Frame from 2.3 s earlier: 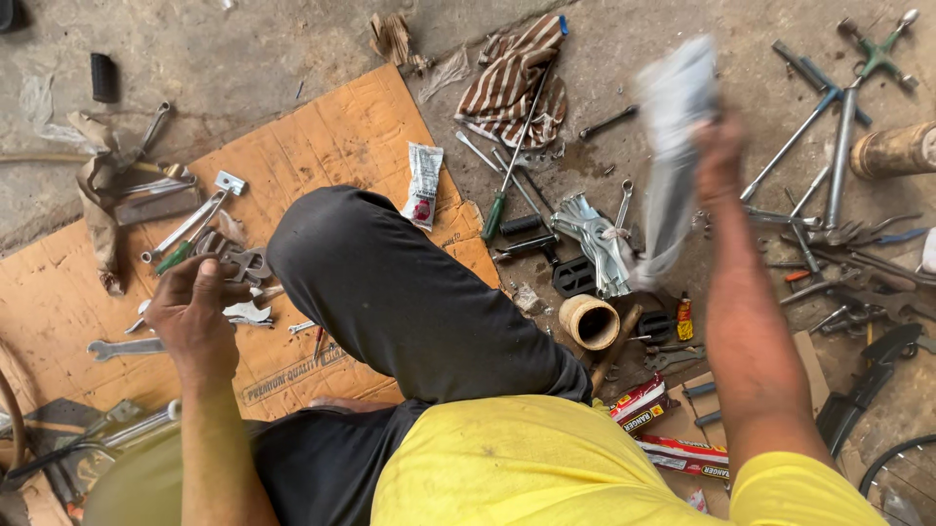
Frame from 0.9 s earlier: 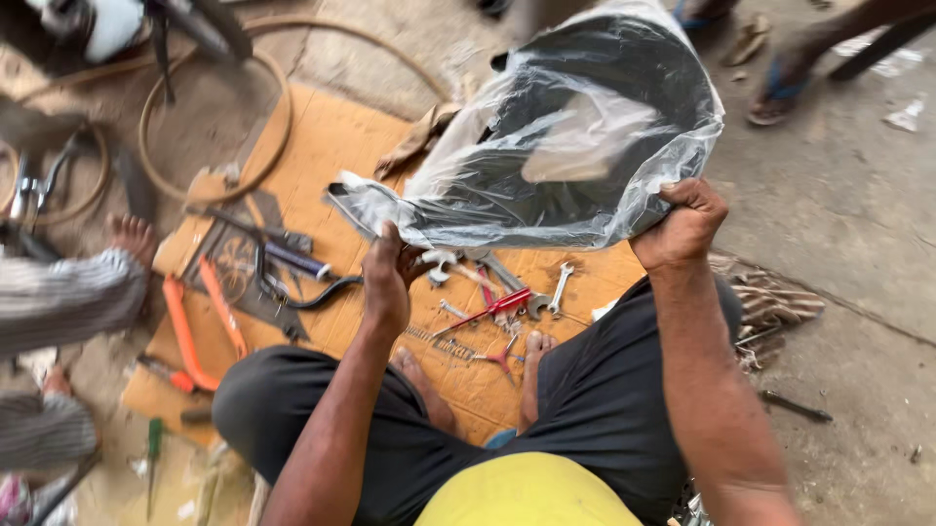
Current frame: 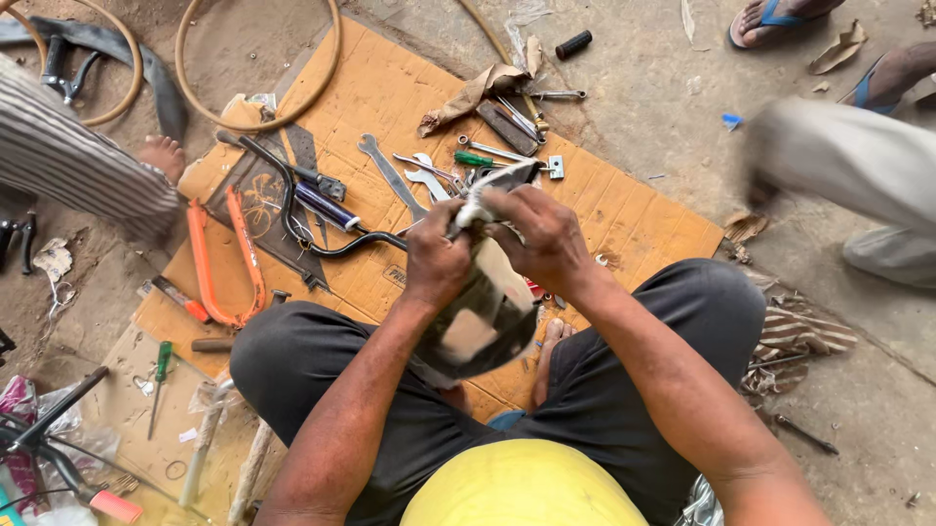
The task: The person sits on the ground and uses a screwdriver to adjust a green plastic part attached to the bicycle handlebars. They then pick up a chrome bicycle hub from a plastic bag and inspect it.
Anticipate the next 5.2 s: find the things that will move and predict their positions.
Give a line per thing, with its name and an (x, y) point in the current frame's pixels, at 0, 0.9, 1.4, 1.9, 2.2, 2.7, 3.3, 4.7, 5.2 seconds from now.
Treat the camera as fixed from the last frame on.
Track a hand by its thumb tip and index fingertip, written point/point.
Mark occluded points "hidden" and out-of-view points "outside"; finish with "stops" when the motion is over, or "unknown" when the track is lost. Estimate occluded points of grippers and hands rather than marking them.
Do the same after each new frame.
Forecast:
black plastic chain guard: (480, 285) (496, 261) (491, 285) (471, 267) (472, 279) (482, 265) (451, 260) (732, 9) (814, 28)
clear plastic bag: (477, 263) (485, 232) (491, 241) (512, 206) (507, 214) (503, 212) (498, 202) (501, 89) (543, 286)
left hand: (469, 217)/(465, 202) (470, 195)/(475, 199) (490, 216)/(480, 211) (491, 214)/(479, 206) (495, 215)/(485, 199) (486, 250)/(481, 232) (470, 219)/(464, 203) (443, 222)/(446, 221) (511, 251)/(506, 238)
right hand: (489, 220)/(489, 197) (492, 239)/(483, 199) (531, 240)/(545, 243) (621, 180)/(622, 182) (557, 210)/(560, 175) (566, 177)/(566, 165) (547, 216)/(550, 201) (796, 156)/(761, 155) (833, 168)/(794, 167)

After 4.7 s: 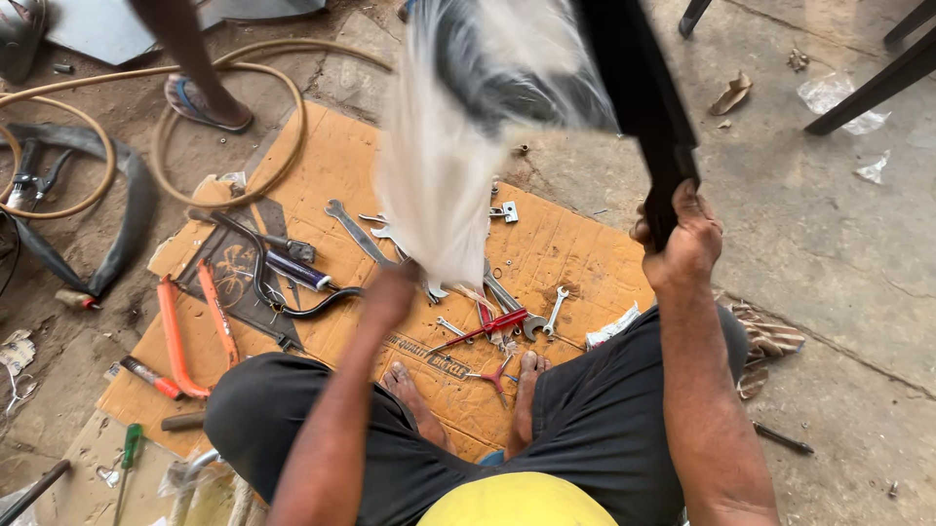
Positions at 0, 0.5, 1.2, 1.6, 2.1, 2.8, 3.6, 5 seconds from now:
black plastic chain guard: (622, 73) (687, 81) (383, 146) (429, 258) (437, 270) (390, 271) stops
clear plastic bag: (446, 153) (510, 325) (495, 341) stops
tied bundle of shiny metal brackets: (693, 522) (693, 522) (693, 522) (693, 522) (693, 522) (683, 480) (597, 200) (420, 221)
left hand: (409, 277)/(412, 276) (475, 296)/(469, 284) (382, 221)/(373, 203) (454, 334)/(462, 308) (490, 286)/(479, 266) (528, 238)/(523, 223) (488, 221)/(493, 205) (434, 226)/(461, 223)
right hand: (695, 181)/(670, 183) (727, 187)/(698, 189) (550, 252)/(559, 236) (569, 247)/(574, 232) (686, 441)/(698, 427) (647, 505)/(709, 502) (667, 228)/(665, 204) (511, 237)/(519, 229)

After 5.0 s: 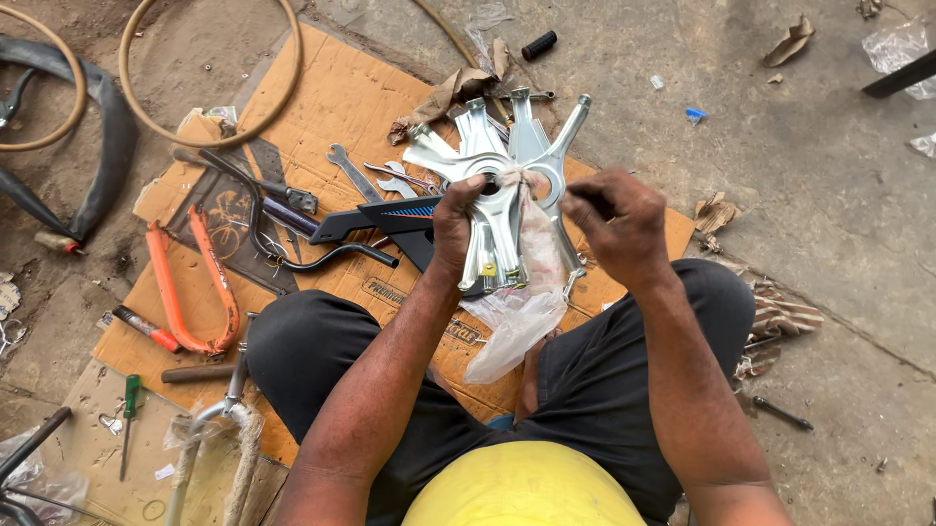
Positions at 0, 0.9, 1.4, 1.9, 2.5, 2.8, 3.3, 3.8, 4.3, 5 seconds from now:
tied bundle of shiny metal brackets: (500, 183) (518, 197) (500, 191) (511, 215) (514, 200) (514, 207) (511, 212) (499, 197) (498, 209) (484, 240)
left hand: (476, 181)/(506, 179) (512, 204)/(520, 190) (481, 177)/(502, 179) (483, 179)/(516, 192) (482, 178)/(515, 185) (478, 182)/(506, 189) (478, 189)/(504, 198) (448, 163)/(495, 182) (457, 170)/(497, 187) (485, 180)/(513, 201)
right hand: (562, 200)/(572, 191) (583, 176)/(580, 172) (582, 192)/(582, 184) (533, 202)/(536, 190) (545, 192)/(546, 173) (541, 201)/(539, 171) (538, 215)/(532, 183) (524, 214)/(534, 193) (533, 225)/(531, 228) (535, 232)/(532, 215)

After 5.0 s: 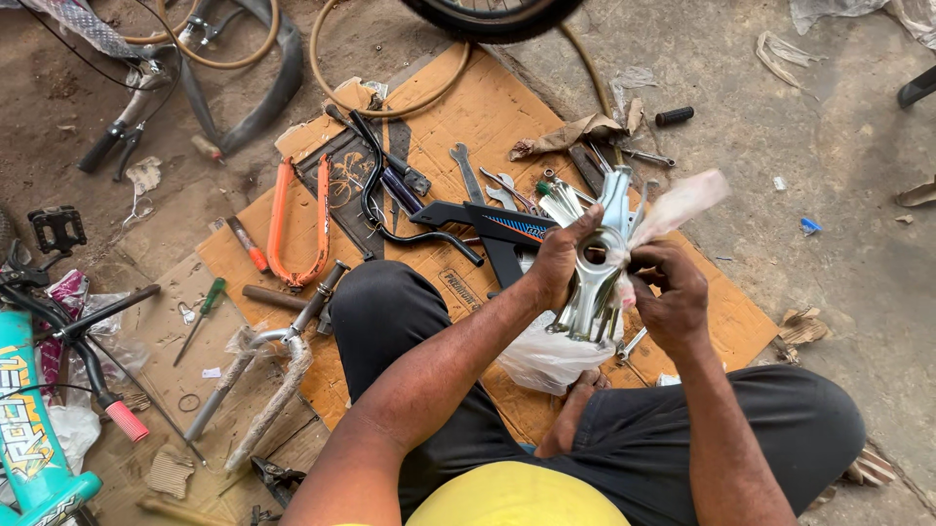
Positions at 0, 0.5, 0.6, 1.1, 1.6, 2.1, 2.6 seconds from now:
left hand: (597, 210)/(614, 238) (608, 220)/(623, 239) (609, 223)/(624, 241) (604, 228)/(620, 242) (604, 229)/(619, 248) (606, 218)/(623, 237) (600, 219)/(619, 237)
right hand: (627, 273)/(631, 255) (644, 263)/(641, 241) (643, 263)/(639, 243) (637, 260)/(640, 247) (636, 277)/(629, 248) (645, 262)/(650, 241) (634, 261)/(637, 242)

